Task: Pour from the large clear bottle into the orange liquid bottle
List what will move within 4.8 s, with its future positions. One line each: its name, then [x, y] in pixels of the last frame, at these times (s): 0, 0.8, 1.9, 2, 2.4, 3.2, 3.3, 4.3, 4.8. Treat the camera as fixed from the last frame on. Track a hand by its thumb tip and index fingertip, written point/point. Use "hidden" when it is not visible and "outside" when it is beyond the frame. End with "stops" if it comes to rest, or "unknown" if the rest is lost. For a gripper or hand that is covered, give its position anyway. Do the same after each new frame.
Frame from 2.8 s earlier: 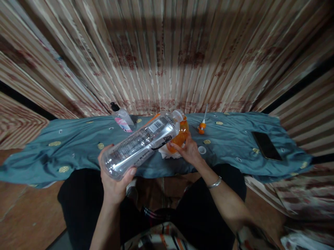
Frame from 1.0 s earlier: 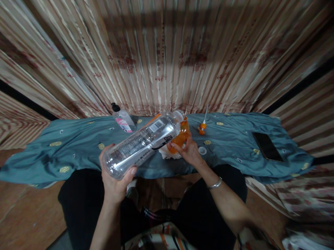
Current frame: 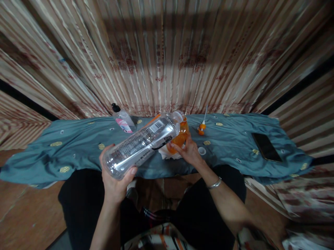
left hand: [135, 166]/[113, 147] [136, 166]/[113, 146] [136, 166]/[113, 145] [136, 166]/[113, 145] [137, 166]/[113, 146] [137, 167]/[113, 147] [136, 168]/[112, 146] [134, 168]/[104, 145] [133, 168]/[107, 145]

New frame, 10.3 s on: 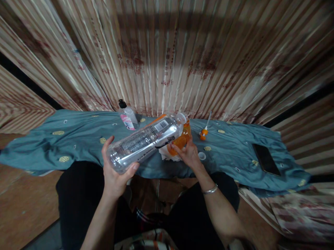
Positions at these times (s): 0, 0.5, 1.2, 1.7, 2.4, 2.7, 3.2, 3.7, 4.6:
left hand: [138, 161]/[113, 137] [138, 161]/[113, 137] [138, 161]/[112, 137] [138, 161]/[113, 137] [135, 162]/[107, 137] [135, 163]/[110, 140] [136, 160]/[120, 146] [136, 161]/[117, 143] [137, 161]/[116, 144]

